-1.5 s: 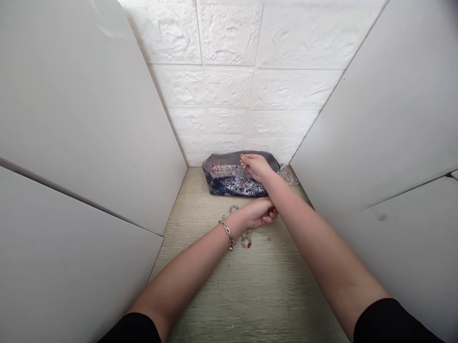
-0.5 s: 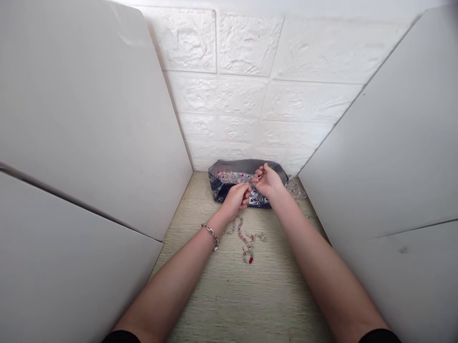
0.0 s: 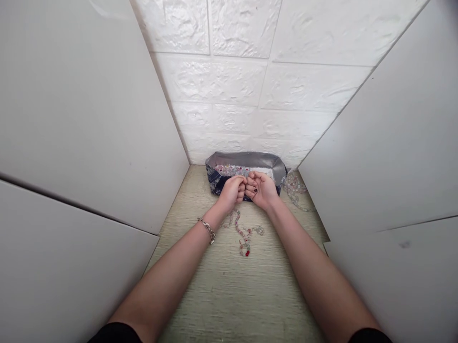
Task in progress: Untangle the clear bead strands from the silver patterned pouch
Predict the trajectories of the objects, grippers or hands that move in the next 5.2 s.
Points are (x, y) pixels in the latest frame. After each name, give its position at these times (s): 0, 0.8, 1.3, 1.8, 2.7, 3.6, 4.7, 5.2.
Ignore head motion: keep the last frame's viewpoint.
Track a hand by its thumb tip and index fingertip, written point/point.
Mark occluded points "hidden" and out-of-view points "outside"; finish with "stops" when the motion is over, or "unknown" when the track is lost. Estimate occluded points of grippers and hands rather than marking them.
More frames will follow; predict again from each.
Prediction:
right hand: (253, 171)/(254, 177) (248, 173)/(243, 174) (249, 172)/(242, 173) (248, 172)/(241, 173) (246, 175)/(240, 174) (249, 172)/(242, 175) (247, 174)/(242, 174) (256, 173)/(254, 177)

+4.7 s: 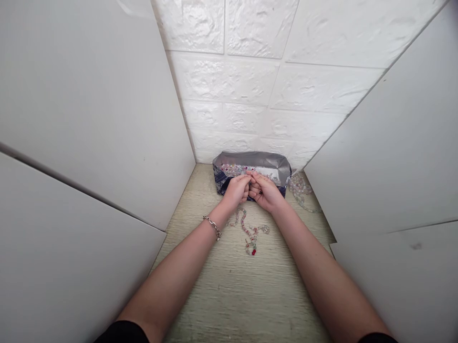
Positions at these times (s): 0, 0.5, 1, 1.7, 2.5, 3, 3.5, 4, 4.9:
right hand: (254, 173)/(248, 173) (262, 172)/(260, 176) (262, 173)/(260, 171) (265, 175)/(267, 180) (262, 175)/(264, 178) (259, 173)/(260, 177) (259, 173)/(258, 171) (254, 183)/(253, 186) (253, 171)/(255, 179)

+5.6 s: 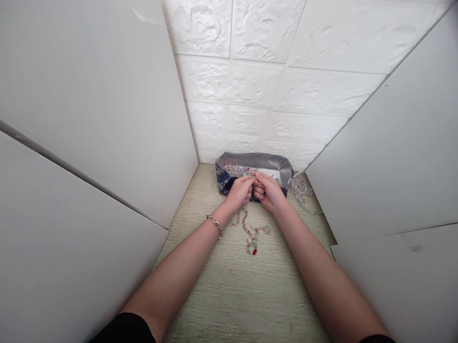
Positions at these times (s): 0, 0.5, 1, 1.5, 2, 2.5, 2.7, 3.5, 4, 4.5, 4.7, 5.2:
right hand: (256, 174)/(253, 174) (257, 173)/(254, 172) (257, 172)/(255, 173) (256, 173)/(254, 173) (253, 175)/(252, 177) (253, 175)/(252, 177) (253, 176)/(252, 177) (254, 176)/(254, 180) (254, 176)/(256, 180) (256, 175)/(260, 181) stops

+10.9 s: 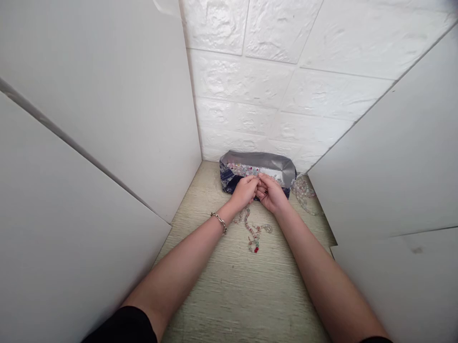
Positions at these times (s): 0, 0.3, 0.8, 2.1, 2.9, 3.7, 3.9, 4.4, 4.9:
right hand: (259, 174)/(263, 179) (259, 174)/(263, 179) (259, 174)/(263, 179) (260, 174)/(264, 179) (259, 180)/(264, 172) (264, 174)/(264, 170) (263, 175)/(265, 172) (263, 170)/(264, 176) (263, 170)/(263, 177)

